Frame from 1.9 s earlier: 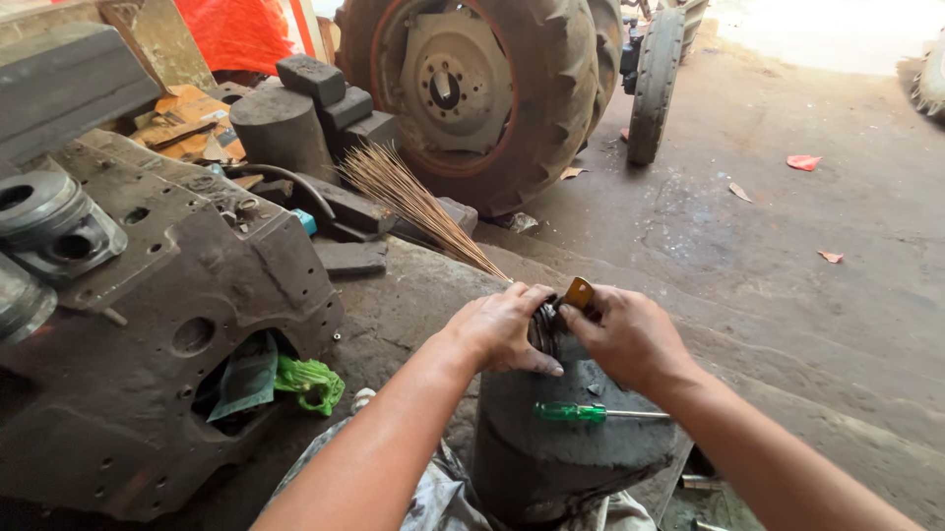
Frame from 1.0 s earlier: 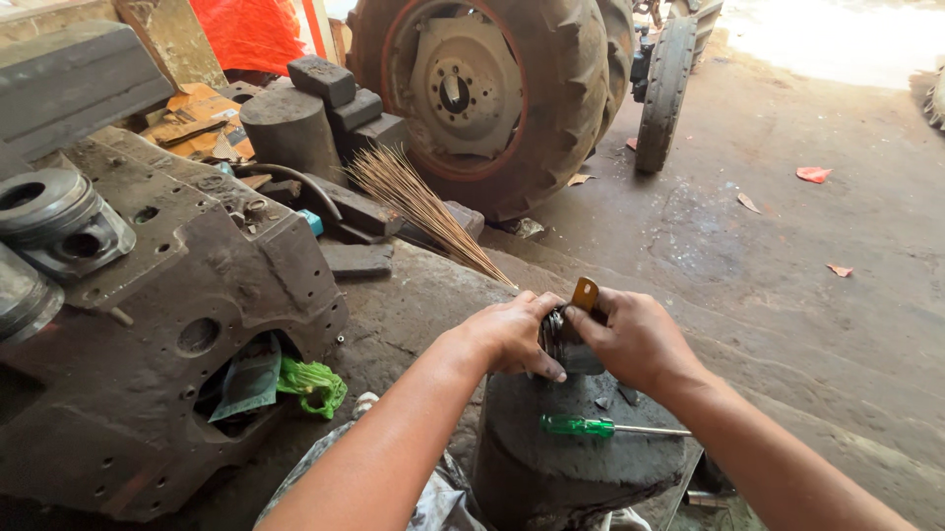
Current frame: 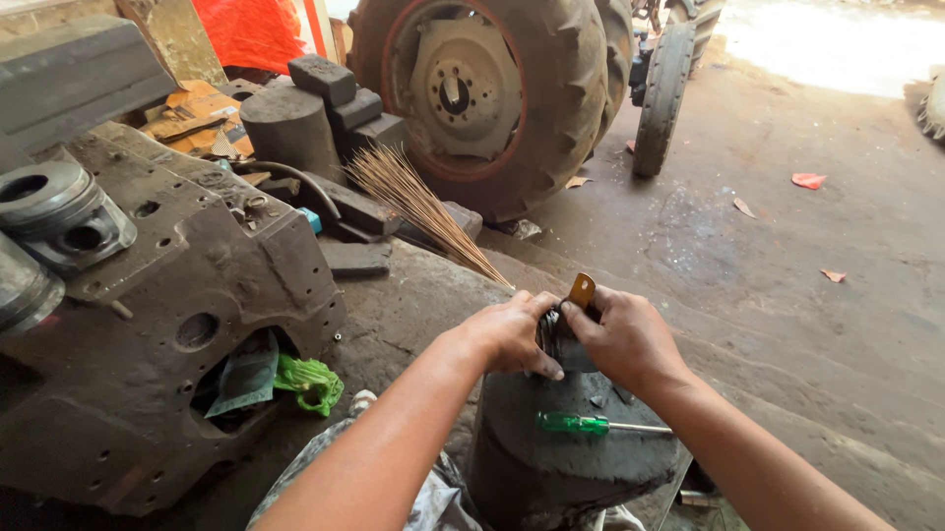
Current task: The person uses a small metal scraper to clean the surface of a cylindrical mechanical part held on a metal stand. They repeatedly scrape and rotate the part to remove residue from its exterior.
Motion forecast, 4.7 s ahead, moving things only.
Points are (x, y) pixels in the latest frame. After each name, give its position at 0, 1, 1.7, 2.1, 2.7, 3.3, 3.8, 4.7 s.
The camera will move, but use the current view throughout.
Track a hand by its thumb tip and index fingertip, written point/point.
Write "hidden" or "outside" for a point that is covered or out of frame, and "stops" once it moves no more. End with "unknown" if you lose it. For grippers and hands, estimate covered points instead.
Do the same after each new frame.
small yellow metal scraper blade: (582, 292) (575, 286) (558, 303) (572, 310) (571, 323) (565, 314) (569, 322) (561, 315)
left hand: (556, 381)/(554, 303) (560, 379)/(555, 297) (561, 379)/(537, 271) (566, 379)/(539, 269) (566, 379)/(537, 270) (559, 377)/(542, 269) stops
right hand: (571, 312)/(579, 307) (570, 306)/(586, 266) (561, 320)/(564, 294) (578, 327)/(583, 297) (570, 337)/(571, 304) (571, 333)/(575, 302) (571, 342)/(570, 309) (567, 333)/(568, 294)

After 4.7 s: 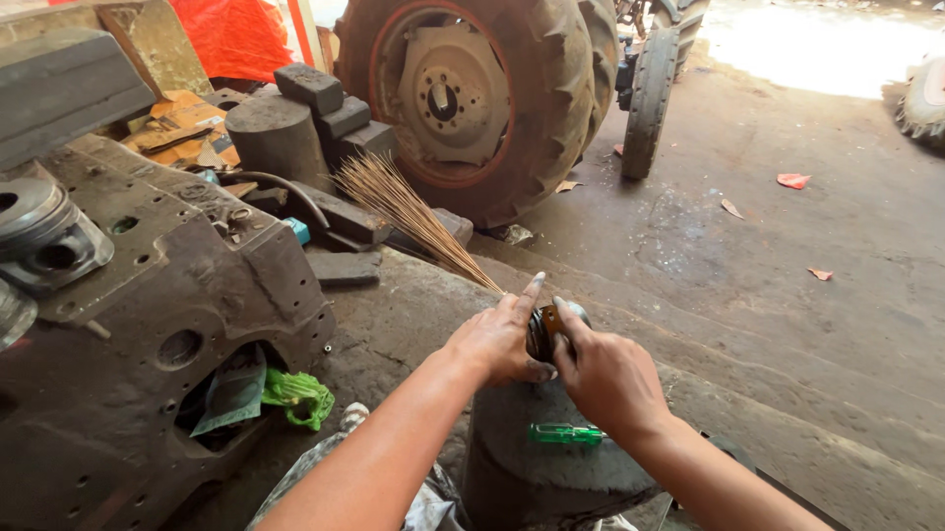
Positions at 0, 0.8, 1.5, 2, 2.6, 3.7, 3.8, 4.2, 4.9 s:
grooved metal piston: (552, 332) (546, 320) (539, 317) (545, 329) (549, 334) (545, 335) (546, 340) (546, 343) (554, 331)
small yellow metal scraper blade: (552, 323) (546, 307) (545, 303) (547, 308) (552, 318) (552, 312) (552, 320) (550, 313) (551, 326)
left hand: (548, 380)/(534, 270) (535, 361)/(531, 294) (538, 364)/(521, 284) (544, 376)/(531, 303) (549, 379)/(535, 302) (559, 377)/(531, 306) (553, 377)/(534, 335) (550, 396)/(532, 294) (545, 377)/(527, 298)
right hand: (559, 341)/(559, 301) (550, 335)/(553, 287) (547, 326)/(558, 272) (550, 336)/(560, 280) (558, 341)/(562, 291) (557, 335)/(561, 292) (564, 349)/(566, 297) (560, 344)/(559, 290) (560, 369)/(560, 305)

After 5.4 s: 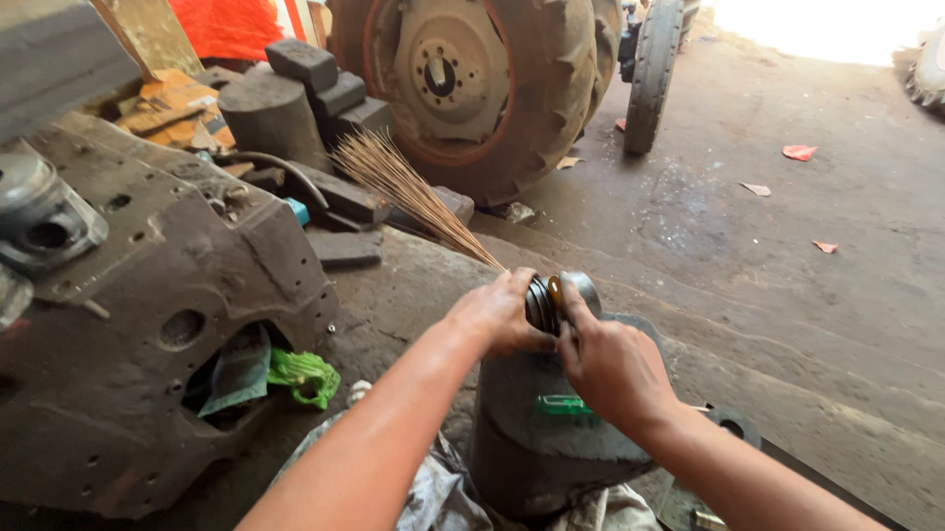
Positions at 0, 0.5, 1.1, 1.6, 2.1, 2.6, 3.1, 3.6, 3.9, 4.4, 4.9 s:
small yellow metal scraper blade: (557, 295) (548, 284) (555, 313) (554, 292) (555, 292) (554, 294) (560, 304) (561, 314) (551, 283) (552, 299) (560, 300)
left hand: (551, 345)/(526, 274) (552, 356)/(531, 272) (556, 348)/(530, 282) (557, 345)/(526, 270) (550, 342)/(531, 266) (553, 355)/(518, 244) (557, 348)/(520, 248) (552, 346)/(518, 250) (552, 357)/(523, 260) (551, 345)/(519, 270) (547, 354)/(529, 262)
right hand: (567, 334)/(571, 280) (560, 322)/(561, 266) (562, 345)/(563, 286) (564, 336)/(562, 276) (565, 326)/(566, 274) (563, 331)/(564, 276) (572, 345)/(576, 295) (563, 358)/(566, 296) (558, 317)/(560, 268) (564, 334)/(565, 276) (562, 338)/(568, 279)

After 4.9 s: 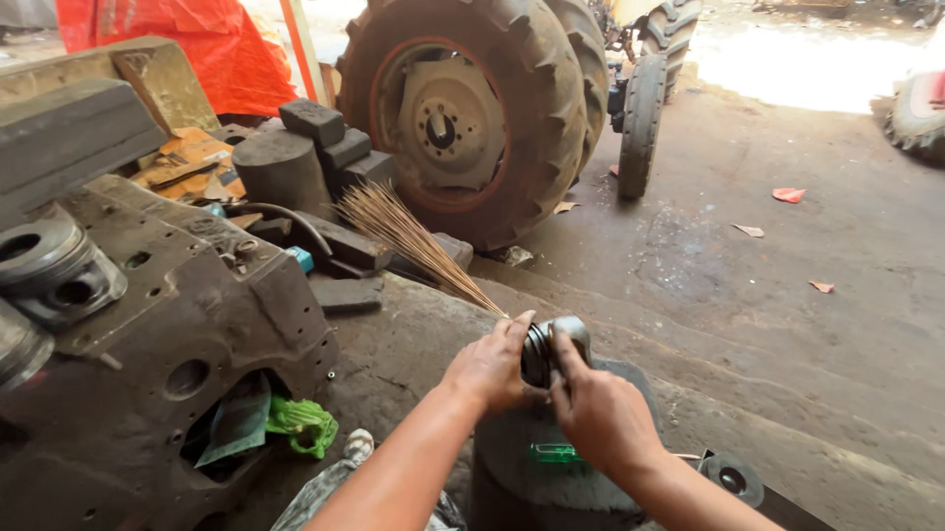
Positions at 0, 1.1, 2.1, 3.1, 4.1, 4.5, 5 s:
grooved metal piston: (552, 350) (545, 358) (553, 352) (535, 329) (549, 349) stops
small yellow metal scraper blade: (554, 345) (557, 330) (549, 341) (537, 297) (552, 325) (554, 329) (580, 328)
left hand: (543, 400)/(524, 308) (539, 404)/(525, 303) (549, 396)/(515, 297) (547, 377)/(514, 276) (552, 393)/(523, 292) (552, 397)/(524, 296) (549, 397)/(518, 298)
right hand: (557, 383)/(561, 325) (569, 355)/(567, 314) (555, 378)/(556, 329) (550, 334)/(557, 286) (560, 357)/(560, 307) (560, 367)/(562, 311) (592, 360)/(588, 307)

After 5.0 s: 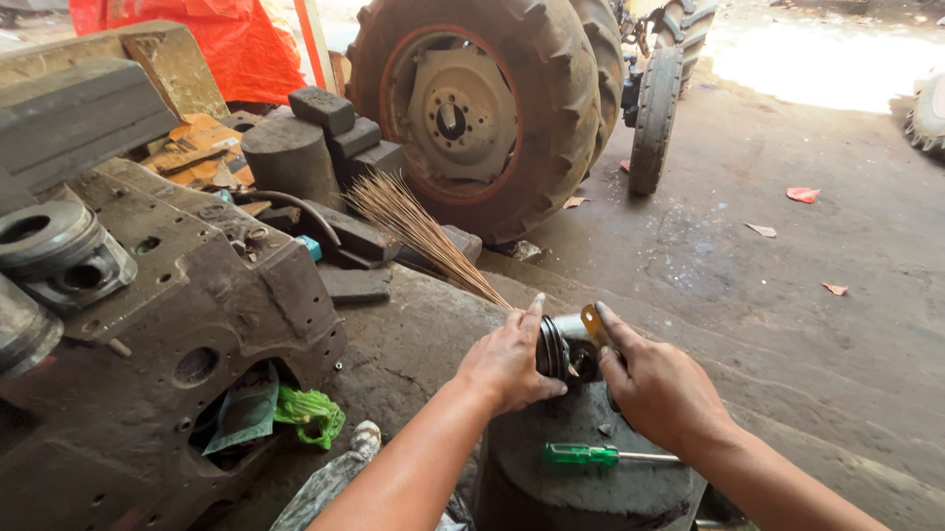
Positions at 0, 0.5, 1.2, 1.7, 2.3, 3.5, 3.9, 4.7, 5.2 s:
small yellow metal scraper blade: (595, 326) (574, 342) (575, 340) (572, 339) (579, 334) (578, 340) (577, 334) stops
left hand: (560, 394)/(531, 293) (574, 395)/(538, 309) (575, 386)/(551, 320) (574, 387)/(552, 320) (582, 387)/(553, 320) (577, 388)/(554, 319) (572, 391)/(546, 319) (573, 398)/(546, 319) (574, 389)/(542, 321)
right hand: (607, 359)/(603, 304) (592, 375)/(585, 323) (592, 374)/(590, 318) (584, 369)/(583, 318) (591, 364)/(588, 313) (590, 372)/(587, 319) (597, 362)/(592, 312) (596, 363)/(591, 319) (599, 360)/(597, 315)

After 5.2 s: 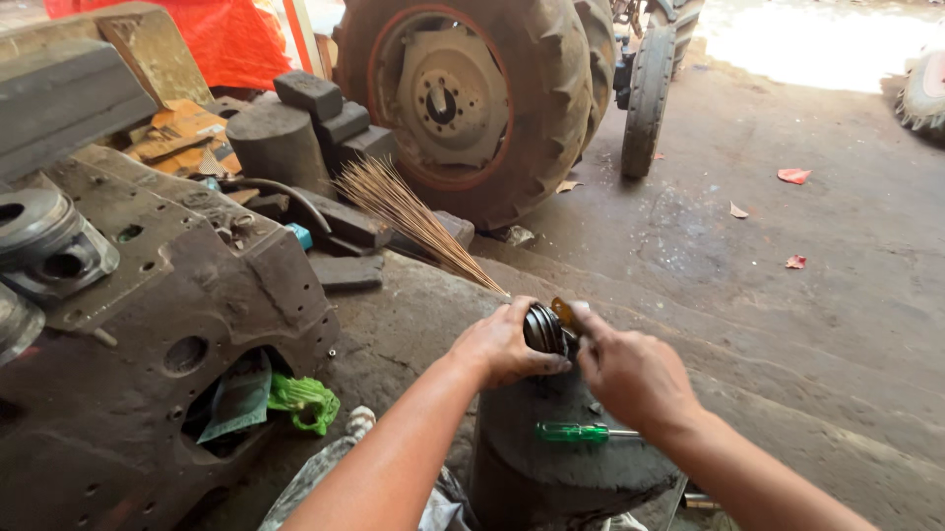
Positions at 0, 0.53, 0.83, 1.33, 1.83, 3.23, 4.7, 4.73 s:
right hand: (590, 341)/(588, 297) (589, 341)/(581, 292) (579, 345)/(571, 299) (585, 336)/(577, 301) (583, 340)/(576, 296) (587, 336)/(579, 299) (587, 322)/(578, 291) (588, 325)/(579, 295)

